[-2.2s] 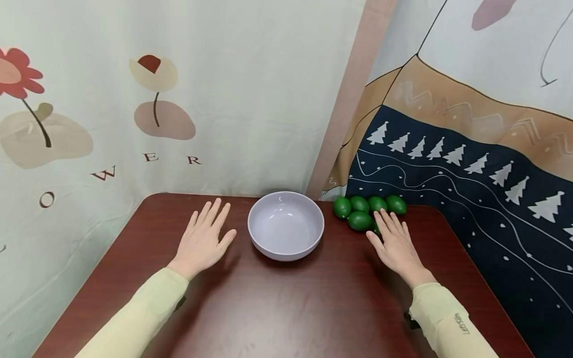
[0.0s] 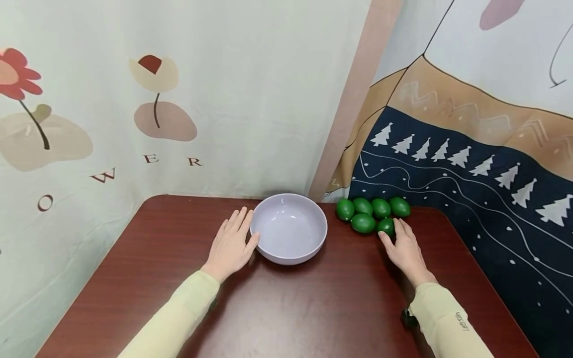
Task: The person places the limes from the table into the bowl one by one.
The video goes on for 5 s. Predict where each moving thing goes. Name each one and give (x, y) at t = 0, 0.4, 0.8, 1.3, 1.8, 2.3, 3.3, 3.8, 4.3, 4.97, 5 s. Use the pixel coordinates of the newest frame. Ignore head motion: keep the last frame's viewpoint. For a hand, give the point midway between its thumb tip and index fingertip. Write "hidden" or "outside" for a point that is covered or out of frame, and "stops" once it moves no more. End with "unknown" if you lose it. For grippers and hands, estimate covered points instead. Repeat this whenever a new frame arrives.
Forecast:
green lime: (387, 228) (387, 228) (387, 228) (387, 228) (387, 227) (390, 229) (393, 233) (391, 233) (379, 225) (356, 220) (355, 221)
right hand: (382, 225) (381, 224) (382, 224) (382, 223) (381, 223) (384, 225) (387, 229) (385, 228) (372, 221) (350, 219) (349, 219)

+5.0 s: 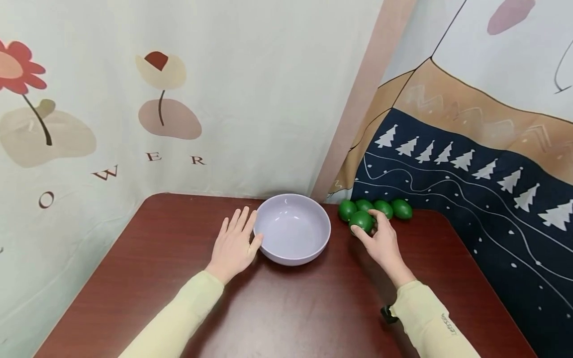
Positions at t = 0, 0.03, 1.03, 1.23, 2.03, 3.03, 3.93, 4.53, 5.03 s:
green lime: (361, 222) (360, 222) (340, 223) (338, 223) (327, 222) (310, 227) (300, 229) (294, 233) (288, 237)
right hand: (354, 220) (353, 220) (333, 221) (330, 220) (318, 220) (301, 225) (288, 229) (281, 232) (274, 236)

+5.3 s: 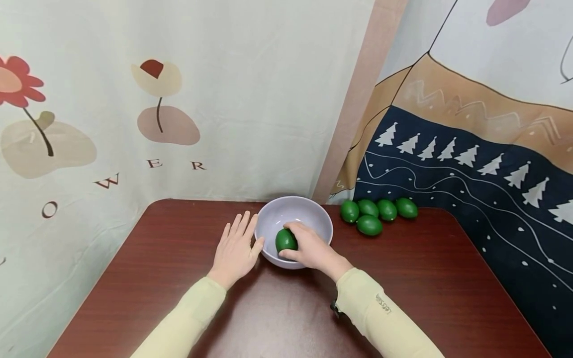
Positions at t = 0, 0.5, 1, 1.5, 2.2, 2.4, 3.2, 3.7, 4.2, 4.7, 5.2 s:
right hand: (273, 241) (274, 243) (274, 243) (274, 245) (273, 242) (274, 239) (287, 234) (297, 231) (311, 225) (321, 223) (333, 223)

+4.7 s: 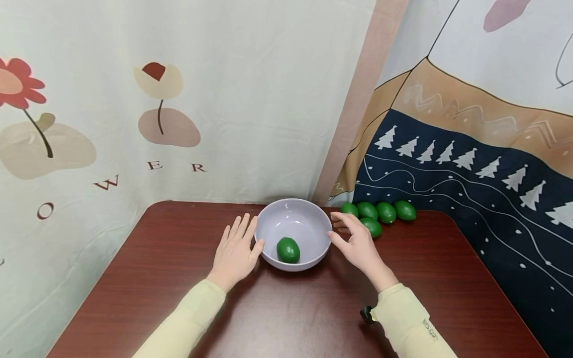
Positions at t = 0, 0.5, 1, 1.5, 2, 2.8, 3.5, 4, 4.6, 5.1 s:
right hand: (322, 225) (333, 225) (345, 224) (358, 223) (364, 222) stops

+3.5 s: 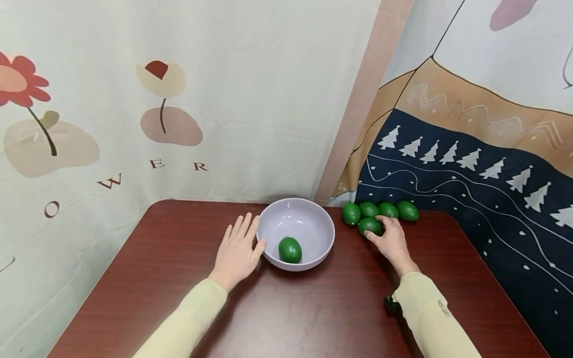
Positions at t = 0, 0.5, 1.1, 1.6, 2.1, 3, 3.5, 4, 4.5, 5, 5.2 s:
green lime: (370, 228) (370, 228) (372, 229) (374, 228) (374, 227) (360, 218) (351, 215) (343, 213) (336, 212) (326, 213) (322, 214)
right hand: (365, 225) (364, 226) (366, 227) (368, 225) (367, 224) (352, 215) (343, 212) (335, 211) (328, 209) (317, 210) (313, 212)

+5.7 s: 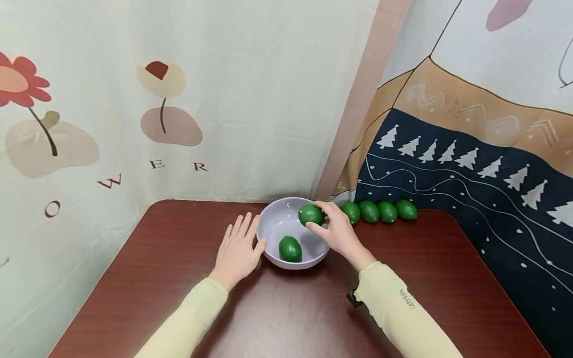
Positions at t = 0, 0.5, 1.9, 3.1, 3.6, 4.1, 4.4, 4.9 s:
green lime: (311, 216) (302, 220) (280, 226) (274, 232) stops
right hand: (302, 215) (292, 220) (270, 226) (263, 230) (262, 234) (263, 233) (266, 231) (279, 224)

